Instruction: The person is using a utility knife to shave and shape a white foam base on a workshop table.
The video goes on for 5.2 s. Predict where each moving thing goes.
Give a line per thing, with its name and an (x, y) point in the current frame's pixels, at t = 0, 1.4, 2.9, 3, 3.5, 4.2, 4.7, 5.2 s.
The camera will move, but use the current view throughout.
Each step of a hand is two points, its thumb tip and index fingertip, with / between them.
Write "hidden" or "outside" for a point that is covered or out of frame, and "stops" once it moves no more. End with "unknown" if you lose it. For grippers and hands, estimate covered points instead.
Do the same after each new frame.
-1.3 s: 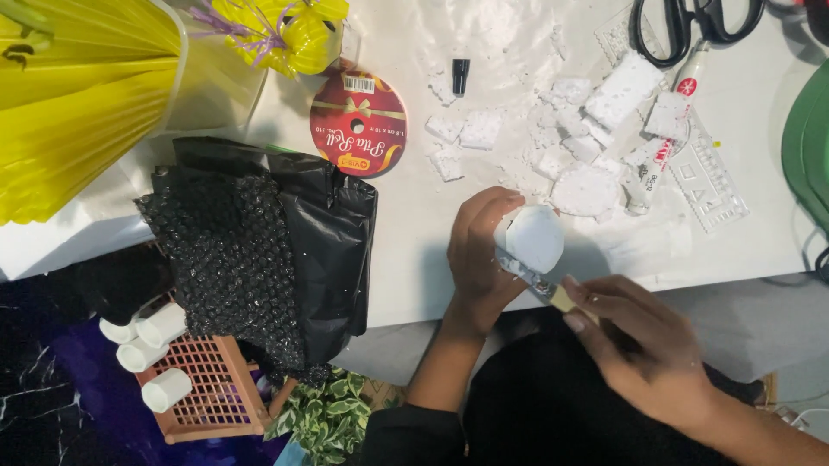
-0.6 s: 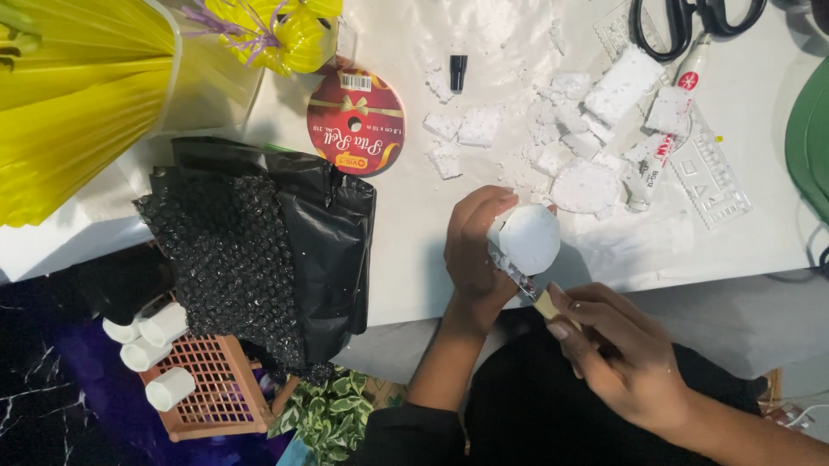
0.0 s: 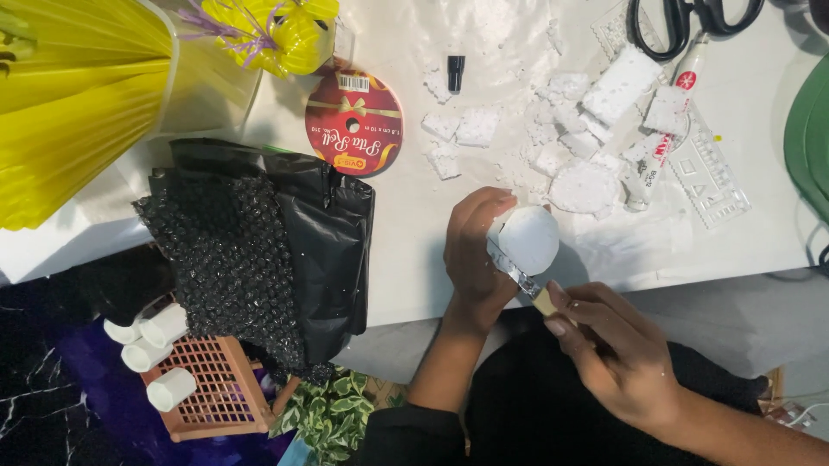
round white foam base: (526, 239) (553, 237) (538, 229) (538, 225) (540, 225) (541, 233) (536, 216) (501, 206)
yellow utility knife: (544, 300) (649, 235) (636, 113) (583, 144) (658, 107) (700, 114) (633, 217) (646, 222)
left hand: (535, 223)/(506, 204) (567, 260)/(550, 199) (554, 234)/(513, 195) (555, 243)/(513, 196) (548, 230)/(511, 198) (562, 238)/(510, 203) (559, 217)/(497, 181) (532, 209)/(468, 174)
right hand: (556, 323)/(550, 297) (647, 255)/(655, 229) (547, 200)/(608, 114) (526, 234)/(582, 140) (562, 154)/(629, 117) (613, 155)/(665, 127) (631, 228)/(621, 211) (643, 225)/(617, 250)

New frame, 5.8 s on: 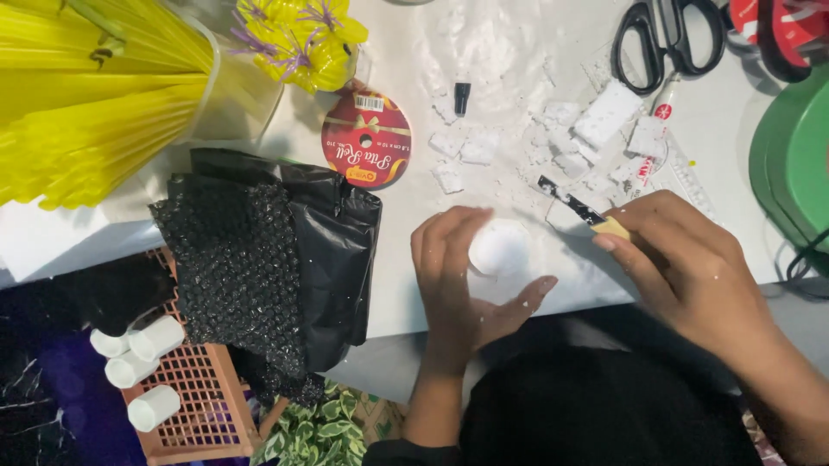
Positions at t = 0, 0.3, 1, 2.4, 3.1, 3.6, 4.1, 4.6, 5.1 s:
round white foam base: (499, 249) (517, 243) (517, 243) (517, 243) (497, 247) (536, 247) (543, 249) stops
yellow utility knife: (606, 227) (607, 242) (632, 231) (613, 237) (622, 258) (621, 264) (589, 270) stops
left hand: (553, 265)/(491, 212) (595, 205)/(566, 181) (521, 162)/(514, 153) (508, 164)/(493, 160) (518, 261)/(482, 210) (576, 260)/(529, 206) (576, 259)/(544, 208) (571, 246)/(545, 211) (563, 240)/(540, 209)
right hand: (603, 246)/(609, 223) (607, 260)/(601, 239) (630, 245)/(618, 238) (618, 254)/(580, 236) (622, 275)/(578, 236) (627, 285)/(620, 240) (607, 293)/(603, 274) (601, 289)/(608, 277) (603, 280)/(608, 281)

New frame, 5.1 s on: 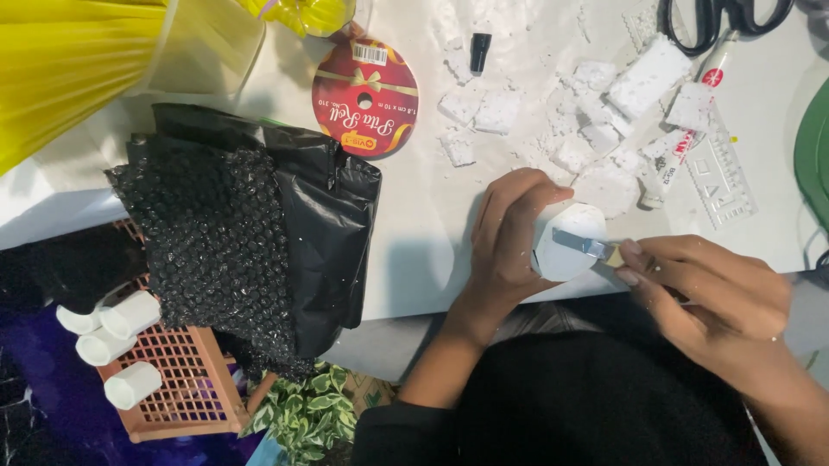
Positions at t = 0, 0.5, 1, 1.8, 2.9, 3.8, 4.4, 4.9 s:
round white foam base: (570, 241) (565, 237) (566, 237) (561, 237) (559, 237) (555, 237) stops
yellow utility knife: (614, 254) (610, 261) (618, 249) (636, 225) (618, 235) (613, 240) (613, 255) (627, 251)
left hand: (585, 225)/(563, 190) (589, 221)/(558, 188) (585, 218)/(557, 186) (598, 229)/(551, 185) (595, 231)/(549, 186) (596, 232)/(546, 187) (595, 237)/(542, 186) (595, 240)/(540, 190)
right hand: (626, 271)/(630, 272) (625, 282)/(633, 276) (634, 267)/(640, 266) (647, 245)/(651, 238) (641, 250)/(639, 244) (636, 260)/(635, 248) (636, 276)/(636, 260) (647, 275)/(644, 254)

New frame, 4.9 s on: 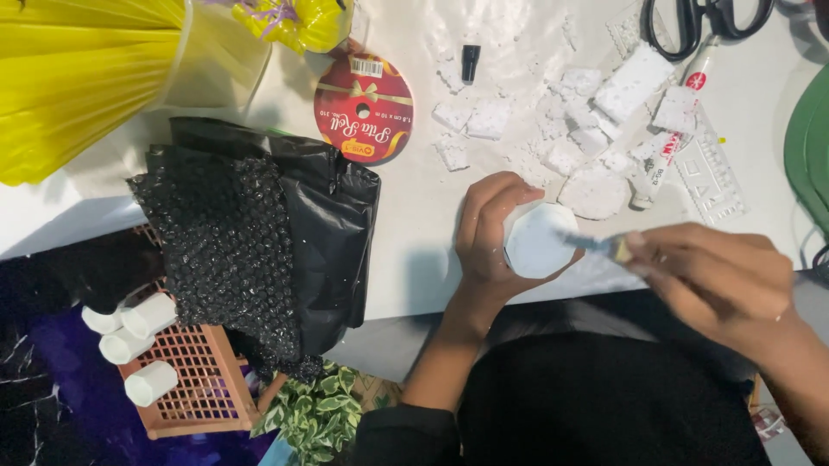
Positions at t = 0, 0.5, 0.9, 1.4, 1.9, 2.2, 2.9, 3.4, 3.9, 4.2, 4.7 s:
yellow utility knife: (619, 249) (620, 239) (628, 233) (608, 246) (621, 244) (620, 238) (613, 239) (618, 249) (589, 274) (581, 275) (576, 275)
right hand: (638, 272)/(635, 251) (645, 256)/(638, 242) (644, 255)/(641, 240) (637, 261)/(638, 251) (642, 268)/(637, 250) (637, 254)/(638, 246) (643, 249)/(640, 236) (634, 276)/(636, 262) (611, 298)/(608, 274) (605, 296)/(590, 277) (598, 296)/(585, 273)

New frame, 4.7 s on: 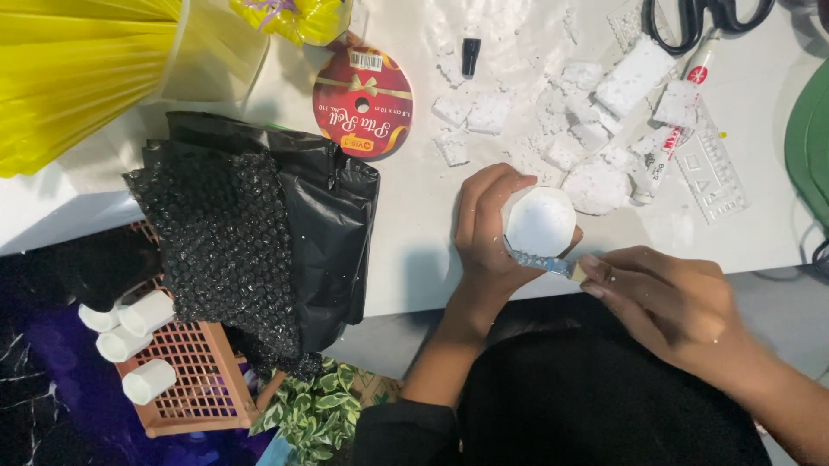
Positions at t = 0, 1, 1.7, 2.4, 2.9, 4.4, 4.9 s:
yellow utility knife: (575, 272) (583, 263) (576, 273) (587, 270) (615, 269) (635, 120) (659, 124)
left hand: (580, 224)/(525, 177) (586, 228)/(538, 188) (585, 231)/(528, 183) (591, 237)/(537, 186) (579, 236)/(524, 185) (580, 216)/(545, 170) (579, 216)/(544, 171)
right hand: (597, 293)/(585, 270) (606, 286)/(598, 265) (601, 294)/(589, 272) (611, 290)/(600, 271) (626, 288)/(637, 271) (558, 168)/(604, 111) (562, 179)/(621, 113)

